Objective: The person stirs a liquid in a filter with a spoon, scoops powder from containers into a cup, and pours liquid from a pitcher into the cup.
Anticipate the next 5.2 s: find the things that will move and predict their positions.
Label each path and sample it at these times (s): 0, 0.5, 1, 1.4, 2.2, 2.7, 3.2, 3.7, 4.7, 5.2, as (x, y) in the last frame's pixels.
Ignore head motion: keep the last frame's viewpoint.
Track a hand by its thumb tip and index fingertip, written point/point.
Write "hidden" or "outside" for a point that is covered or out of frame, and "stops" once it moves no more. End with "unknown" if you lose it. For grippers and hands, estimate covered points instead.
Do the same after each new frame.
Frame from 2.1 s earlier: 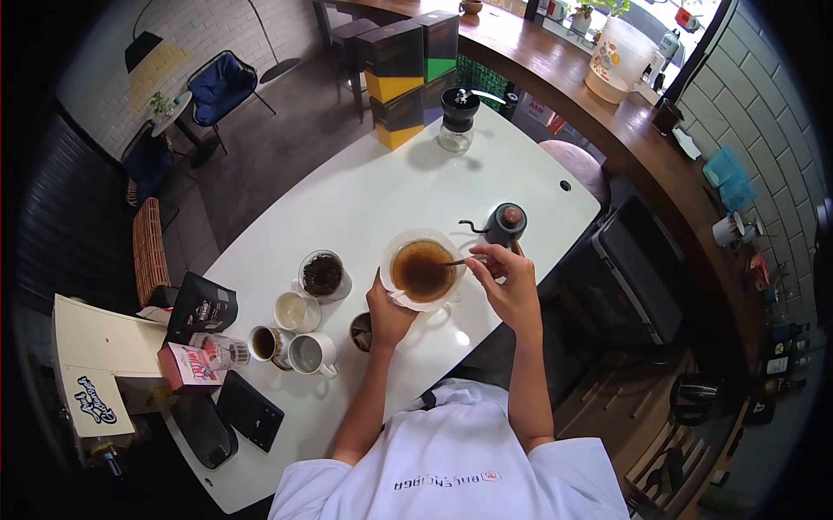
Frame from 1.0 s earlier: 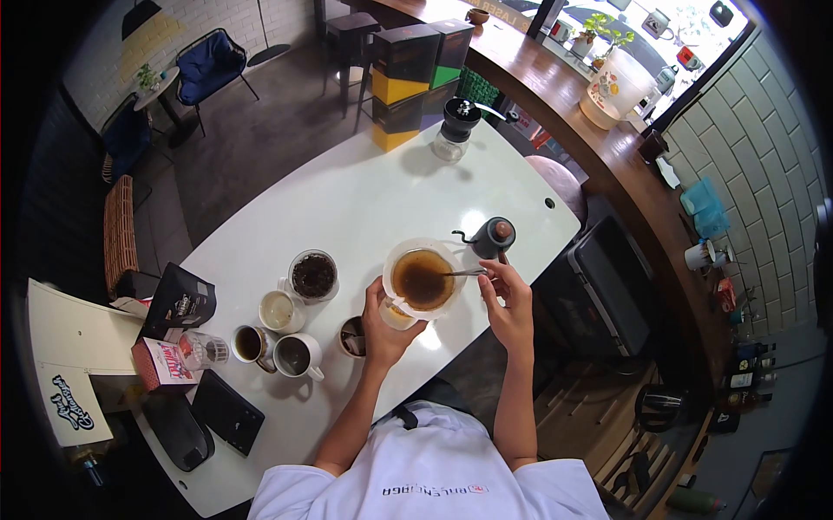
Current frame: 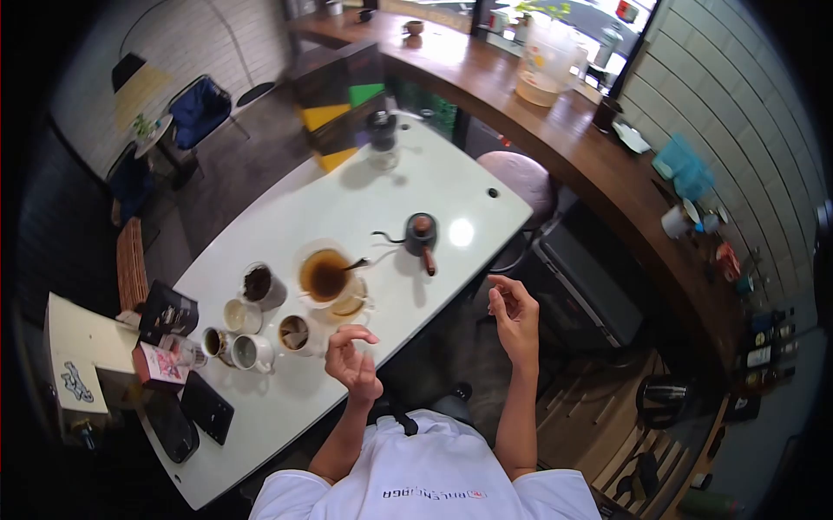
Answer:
long metal spoon: hidden hidden hidden hidden hidden hidden hidden hidden (702, 175) (722, 174)
left hand: (368, 356)/(356, 330) (588, 337)/(591, 326) (645, 314)/(650, 299) (656, 251)/(658, 232) (659, 232)/(657, 204) (663, 228)/(663, 189) stops
right hand: (490, 292)/(489, 279) (639, 346)/(642, 338) (673, 345)/(675, 338) (685, 281)/(688, 275) (681, 237)/(680, 240) (672, 230)/(671, 233) (714, 195)/(712, 201) (706, 182)/(711, 190) (706, 170)/(707, 171) (737, 177)/(735, 180)

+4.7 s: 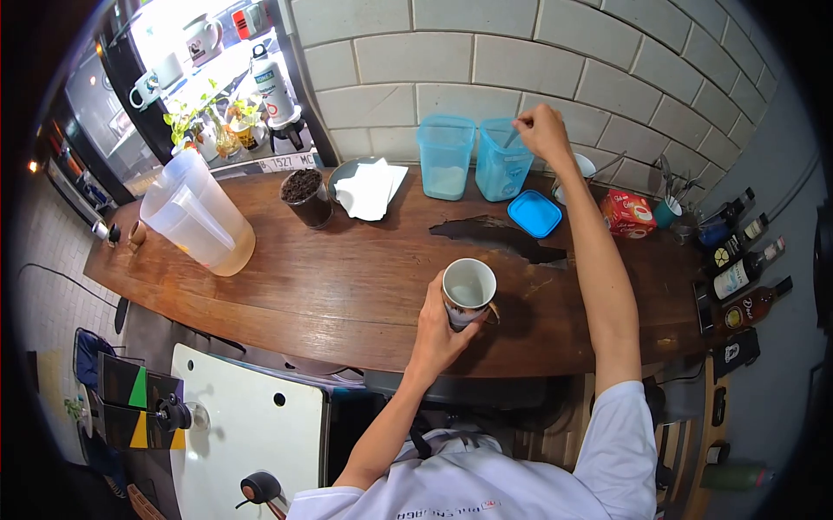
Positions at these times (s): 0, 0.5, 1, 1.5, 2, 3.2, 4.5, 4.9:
white and brown mug with gold handle: (467, 292) (468, 293) (461, 290) (453, 297) (457, 302) (453, 298) (453, 296) (457, 313)
long metal spoon: (512, 138) (543, 113) (496, 99) (454, 133) (454, 139) (491, 122) (498, 283) (577, 198)
left hand: (482, 316)/(454, 269) (481, 317)/(450, 268) (478, 313)/(444, 269) (471, 313)/(433, 274) (469, 317)/(436, 275) (469, 313)/(435, 273) (472, 309)/(439, 270) (474, 317)/(436, 285)
right hand: (512, 127)/(518, 124) (573, 98)/(571, 104) (534, 77)/(528, 82) (449, 118)/(451, 117) (450, 128)/(452, 129) (542, 108)/(532, 112) (525, 274)/(515, 271) (639, 193)/(619, 189)

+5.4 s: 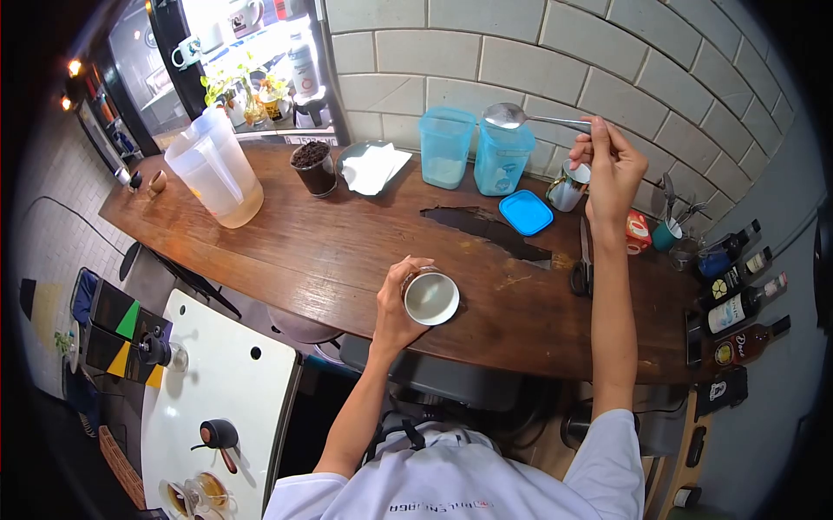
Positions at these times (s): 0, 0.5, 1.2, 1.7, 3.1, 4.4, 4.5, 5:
white and brown mug with gold handle: (431, 298) (425, 285) (431, 287) (432, 288) (414, 271) (369, 304) (350, 325) (311, 420)
long metal spoon: (543, 120) (520, 102) (451, 122) (461, 130) (445, 236) (533, 144) hidden hidden
left hand: (446, 301)/(420, 264) (446, 296)/(407, 254) (443, 295)/(412, 256) (443, 295)/(412, 258) (439, 286)/(393, 249) (403, 318)/(363, 278) (387, 338)/(345, 298) (335, 431)/(301, 401)
right hand: (597, 118)/(578, 118) (550, 91)/(538, 94) (457, 112)/(460, 118) (468, 113)/(465, 122) (480, 205)/(472, 214) (542, 147)/(550, 134) (542, 151)/(551, 135) (309, 311)/(301, 306)

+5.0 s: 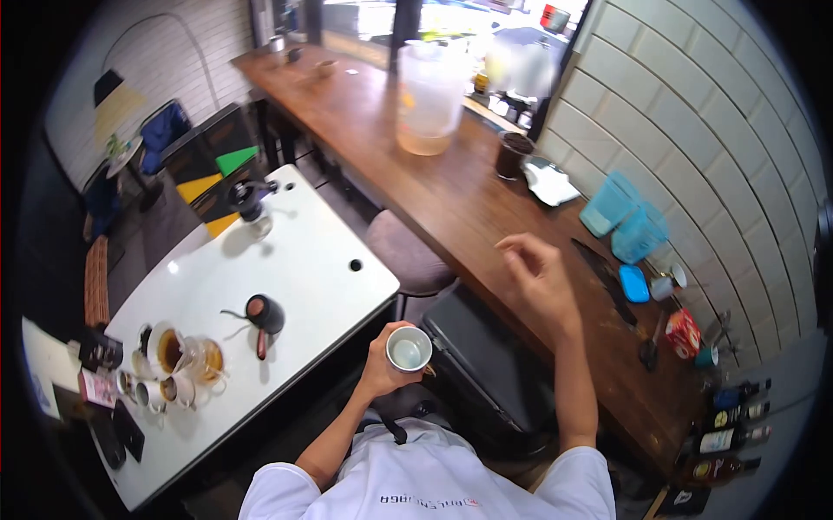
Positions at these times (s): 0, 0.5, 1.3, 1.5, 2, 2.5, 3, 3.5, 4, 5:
white and brown mug with gold handle: (409, 350) (286, 385) (255, 373) (256, 366) (265, 336) (266, 337) (265, 337) (263, 345) (258, 372) (233, 420)
black gooseneck kettle: (264, 313) (264, 313) (273, 303) (280, 284) (252, 276) (250, 274) (260, 280) (280, 288) (311, 283) (295, 283)
left hand: (423, 371)/(413, 329) (305, 399)/(281, 368) (276, 384)/(250, 355) (276, 375)/(251, 349) (283, 345)/(259, 321) (284, 345)/(261, 321) (284, 346)/(260, 321) (284, 348)/(253, 325) (280, 377)/(250, 357) (259, 412)/(215, 407)
right hand: (506, 257)/(499, 249) (282, 349)/(273, 306) (294, 325)/(269, 287) (300, 308)/(275, 271) (291, 301)/(236, 295) (284, 302)/(235, 299) (297, 309)/(244, 302) (307, 302)/(278, 265) (331, 295)/(305, 264) (259, 401)/(257, 400)

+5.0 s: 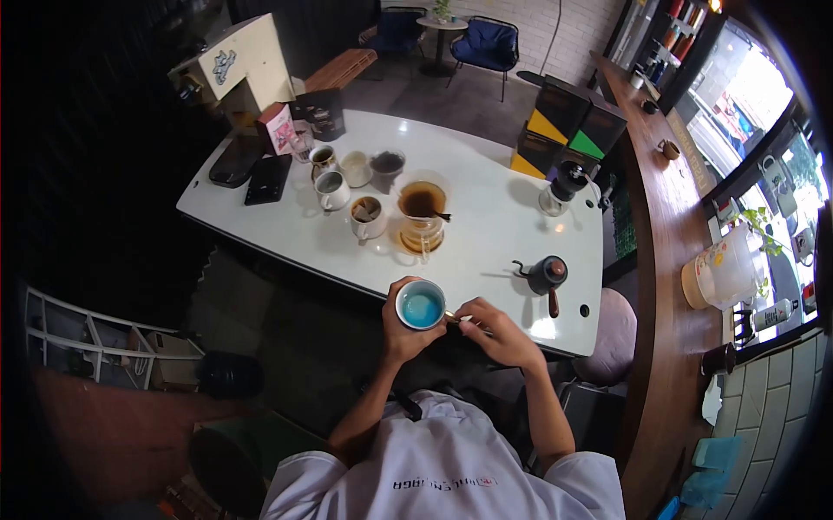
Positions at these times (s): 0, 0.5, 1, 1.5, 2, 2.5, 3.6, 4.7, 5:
white and brown mug with gold handle: (420, 305) (325, 305) (330, 293) (357, 315) (370, 324) (381, 330) (564, 395) (603, 511) outside
left hand: (448, 326)/(424, 283) (339, 329)/(313, 277) (310, 336)/(290, 264) (352, 353)/(337, 272) (369, 356)/(354, 276) (384, 364)/(368, 280) (549, 410)/(588, 353) outside/(627, 498) outside
right hand: (465, 322)/(459, 318) (345, 308)/(357, 324) (340, 311)/(349, 318) (371, 333)/(374, 330) (387, 341)/(391, 337) (401, 346)/(406, 344) (569, 424)/(576, 424) outside outside

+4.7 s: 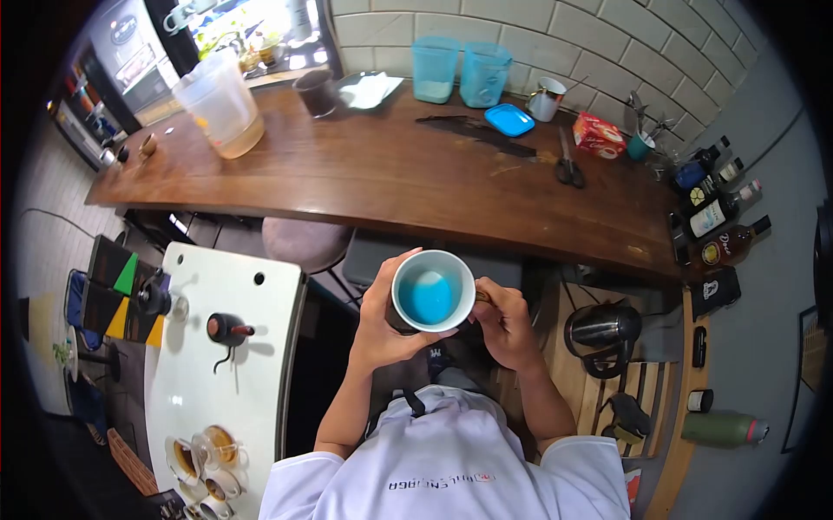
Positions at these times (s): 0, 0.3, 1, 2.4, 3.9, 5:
white and brown mug with gold handle: (432, 292) (475, 244) (454, 202) (455, 198) (460, 202) (462, 206)
long metal spoon: hidden hidden (576, 88) (588, 81) (513, 164) (496, 180)
left hand: (455, 332)/(418, 253) (498, 280)/(480, 221) (480, 212)/(452, 170) (477, 210)/(452, 167) (477, 210)/(457, 170) (479, 213)/(459, 173)
right hand: (464, 301)/(475, 307) (512, 253)/(514, 260) (574, 80)/(580, 85) (611, 82)/(604, 80) (543, 180)/(538, 166) (502, 190)/(494, 178)

